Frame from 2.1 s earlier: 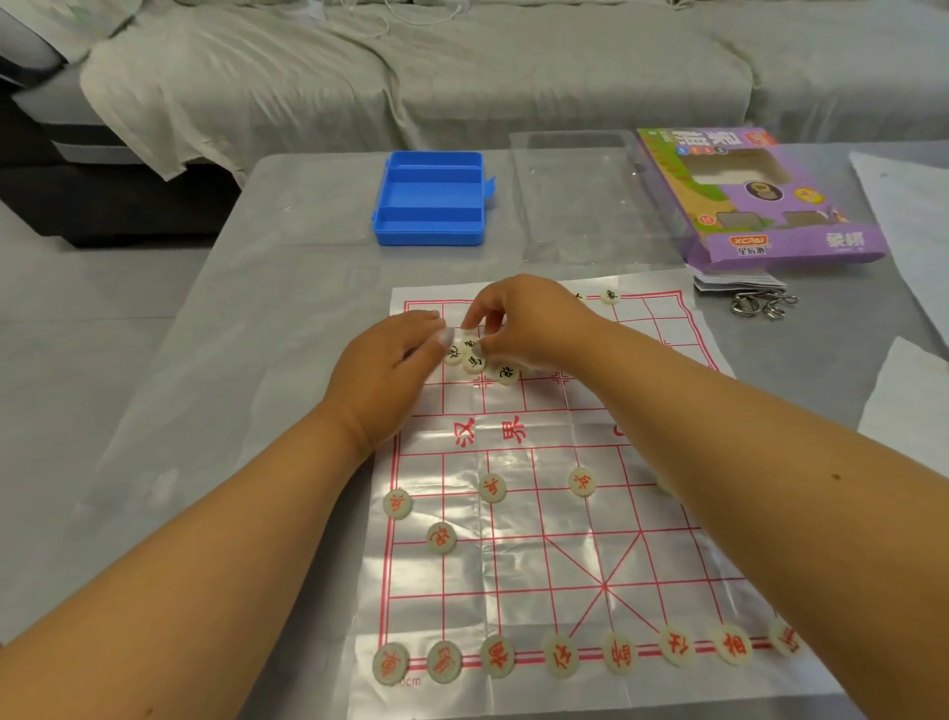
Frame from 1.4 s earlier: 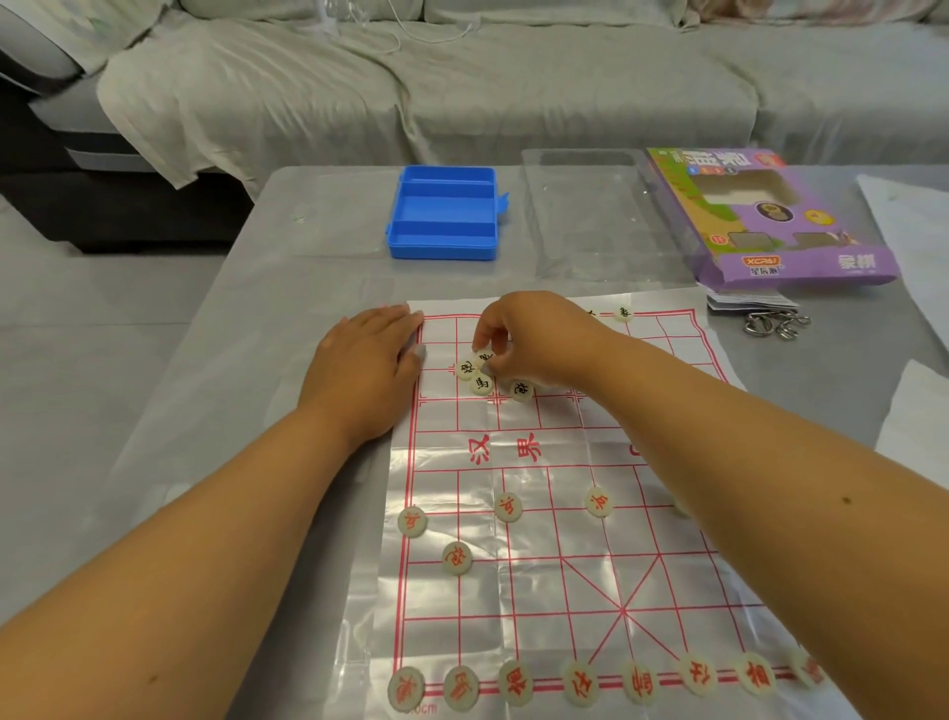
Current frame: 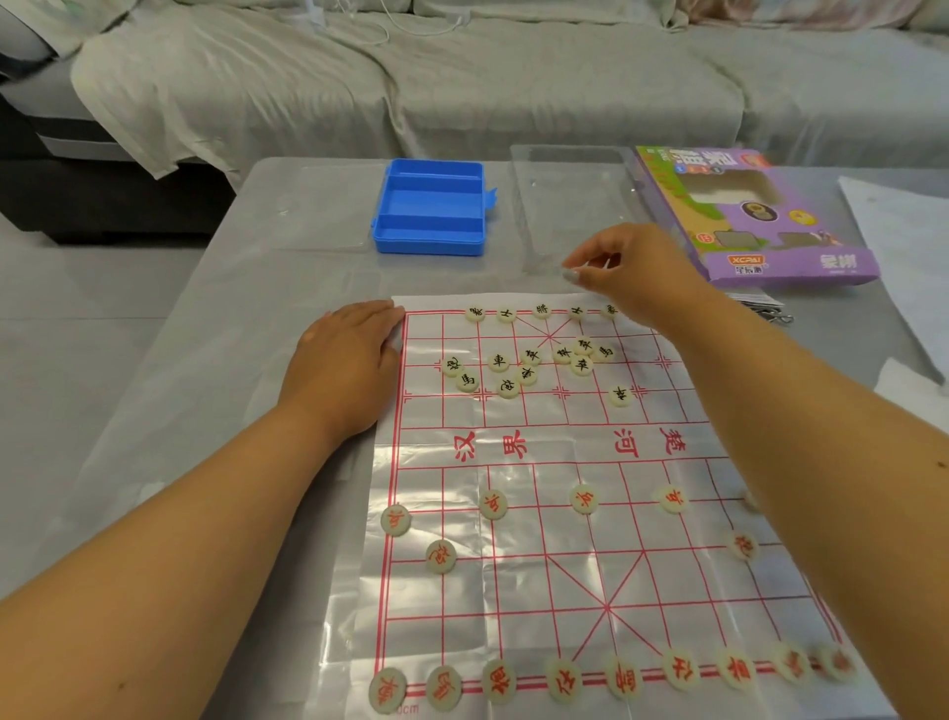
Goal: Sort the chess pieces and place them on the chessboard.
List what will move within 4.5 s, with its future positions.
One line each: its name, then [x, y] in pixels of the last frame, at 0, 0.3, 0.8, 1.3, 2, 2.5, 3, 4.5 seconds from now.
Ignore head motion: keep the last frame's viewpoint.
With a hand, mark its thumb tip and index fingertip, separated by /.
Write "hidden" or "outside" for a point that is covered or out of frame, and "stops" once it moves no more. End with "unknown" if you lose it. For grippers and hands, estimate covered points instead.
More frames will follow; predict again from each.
black horse chess piece: [603, 352] [603, 352] [603, 350] [660, 306] [641, 313] stops
black horse chess piece: [467, 382] [467, 382] [467, 382] [467, 382] [467, 382] [477, 338] [441, 312] [438, 313]
right hand: [564, 266]/[564, 263] [572, 304]/[570, 299] [600, 352]/[599, 333] [649, 314]/[660, 302] [481, 361]/[481, 327] [454, 342]/[465, 317] [424, 304]/[442, 286] [603, 355]/[606, 333]

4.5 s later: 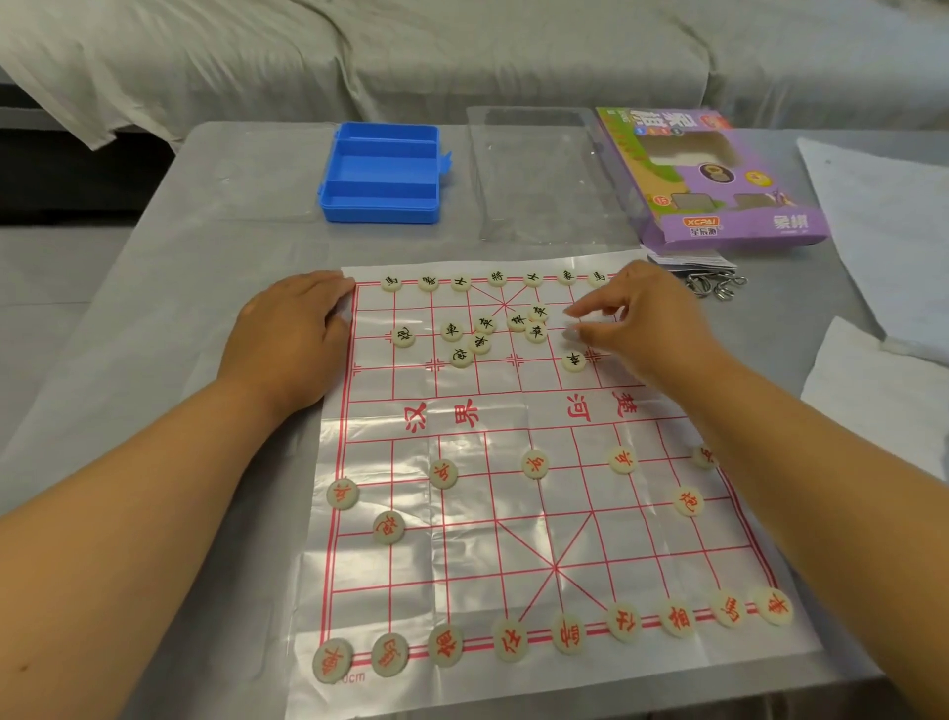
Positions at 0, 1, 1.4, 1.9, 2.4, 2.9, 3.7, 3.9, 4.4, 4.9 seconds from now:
black chariot chess piece: [480, 344] [480, 344] [482, 341] [608, 271] [633, 274] stops
black chariot chess piece: [451, 331] [451, 331] [451, 331] [451, 331] [451, 331] [451, 331] [411, 290] [369, 275] [353, 283] [353, 283]
left hand: [349, 302]/[345, 273] [348, 302]/[346, 273] [348, 302]/[346, 271] [352, 301]/[348, 275] [350, 304]/[346, 274] [346, 303]/[346, 273] [338, 298]/[336, 267] [329, 298]/[327, 272] stops
right hand: [557, 321]/[561, 299] [524, 334]/[520, 306] [469, 345]/[461, 321] [597, 272]/[610, 263] [618, 271]/[632, 263] [457, 317]/[458, 291] [394, 292]/[399, 271] [353, 272]/[361, 252] [349, 265]/[363, 239] [416, 328]/[420, 305]

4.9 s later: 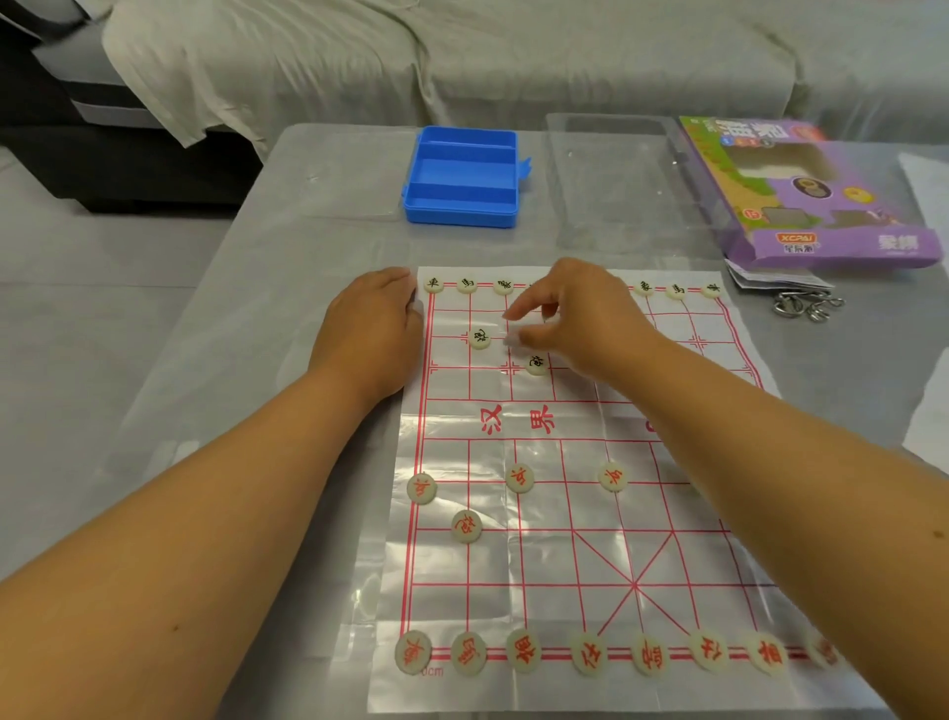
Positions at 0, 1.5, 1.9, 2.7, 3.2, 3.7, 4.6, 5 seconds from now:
black cannon chess piece: [537, 364] [537, 364] [537, 364] [537, 363] [711, 331] hidden hidden hidden
black soldier chess piece: [617, 349] [617, 349] [617, 349] [617, 349] [617, 349] [617, 349] [614, 350] [588, 365]
right hand: [497, 331]/[500, 308] [645, 271]/[651, 253] [657, 305]/[659, 294] [519, 360]/[519, 327] [697, 328]/[704, 311] [655, 366]/[655, 334] [599, 346]/[608, 320] [573, 361]/[580, 333]

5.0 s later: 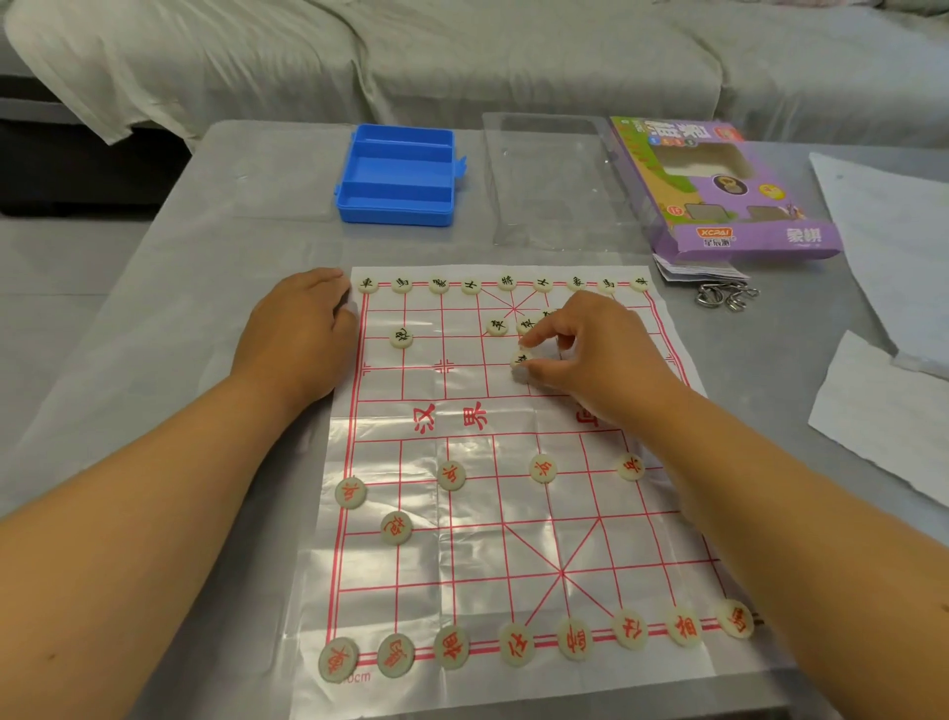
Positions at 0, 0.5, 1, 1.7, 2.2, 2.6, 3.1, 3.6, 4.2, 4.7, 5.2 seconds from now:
black soldier chess piece: [526, 327] [512, 316] [444, 366] stops
black soldier chess piece: [497, 328] [497, 328] [497, 327] [497, 325] [367, 366] stops
black soldier chess piece: [547, 316] [547, 316] [547, 316] [547, 316] [547, 316] [547, 316] [546, 315] [549, 309] [684, 326] [671, 358] [670, 360]
left hand: [346, 297]/[339, 270] [347, 297]/[340, 272] [347, 297]/[340, 273] [344, 293]/[341, 273] [338, 297]/[338, 273] [341, 297]/[346, 296] [342, 297]/[341, 270] stops
right hand: [505, 357]/[513, 329] [493, 320]/[498, 296] [438, 353]/[443, 324] [481, 330]/[490, 308] [347, 363]/[353, 336] [436, 321]/[446, 295] [527, 312]/[544, 299] [536, 298]/[546, 292] [671, 320]/[682, 308] [661, 352]/[665, 335] [659, 356]/[666, 337]

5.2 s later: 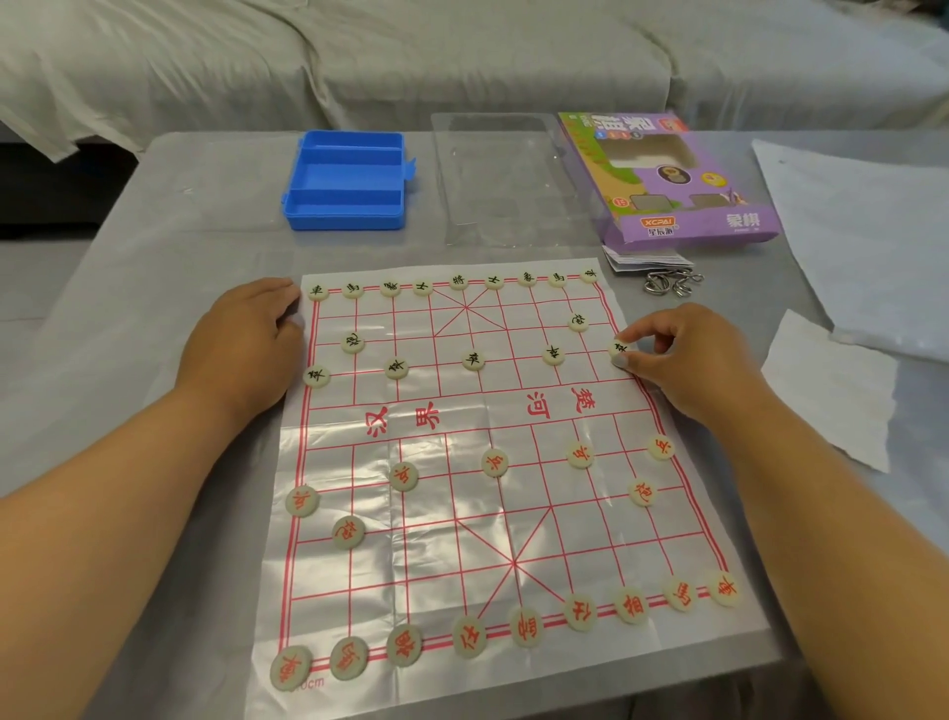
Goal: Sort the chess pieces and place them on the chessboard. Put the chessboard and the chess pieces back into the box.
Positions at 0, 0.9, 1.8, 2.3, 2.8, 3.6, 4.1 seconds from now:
blue plastic case: [347, 180] [347, 180] [350, 166] [390, 173] [473, 210] [482, 191] [488, 180]
left hand: [294, 310]/[288, 280] [295, 299]/[298, 281] [257, 207]/[271, 245] [303, 198]/[312, 196] [395, 228]/[392, 177] [434, 235]/[441, 213] [443, 224]/[448, 200]
right hand: [609, 345]/[616, 326] [418, 230]/[430, 211] [395, 206]/[405, 211] [469, 191]/[486, 169] [590, 148]/[518, 168] [544, 151]/[519, 180] [620, 194]/[598, 217]

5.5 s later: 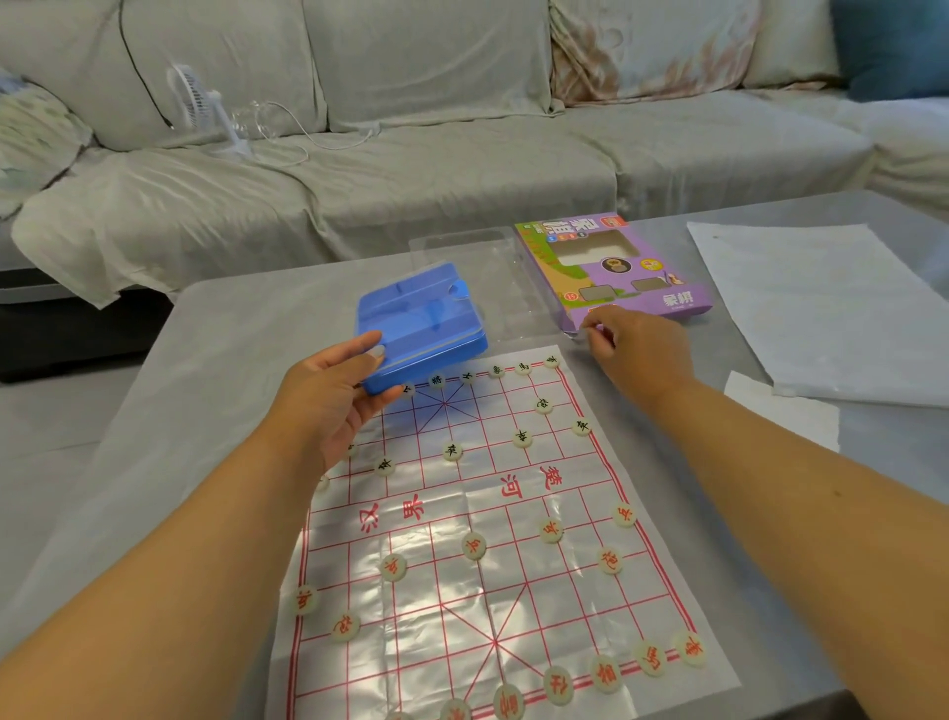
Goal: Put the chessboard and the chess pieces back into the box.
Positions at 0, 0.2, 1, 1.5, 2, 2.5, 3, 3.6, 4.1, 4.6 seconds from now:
blue plastic case: [420, 327] [396, 317] [463, 270] [473, 269] [464, 273] [451, 278] stops
folded paper leaflet: [596, 330] [550, 273] hidden hidden hidden hidden hidden hidden hidden hidden
metal ring puzzle: [611, 360] [611, 360] [611, 360] [611, 360] [611, 360] [611, 360] [621, 361] [617, 360] [482, 298] [439, 320]
metal ring puzzle: [636, 358] [636, 358] [636, 358] [636, 358] [636, 358] [636, 358] [638, 350] [636, 355] [548, 292] [482, 319]
left hand: [383, 356]/[385, 338] [358, 346]/[362, 329] [439, 269]/[430, 268] [447, 284]/[438, 276] [433, 304]/[431, 291] [421, 289]/[419, 294] [616, 374]/[610, 366] [615, 359]/[605, 365] [482, 303]/[473, 312] [432, 317]/[428, 323]
right hand: [592, 323]/[589, 328] [556, 284]/[555, 291] [500, 253]/[507, 269] [506, 279]/[516, 261] [500, 287]/[502, 275] [595, 269]/[596, 281] [623, 377]/[626, 350] [654, 358]/[652, 361] [564, 302]/[564, 304] [493, 309]/[485, 300]

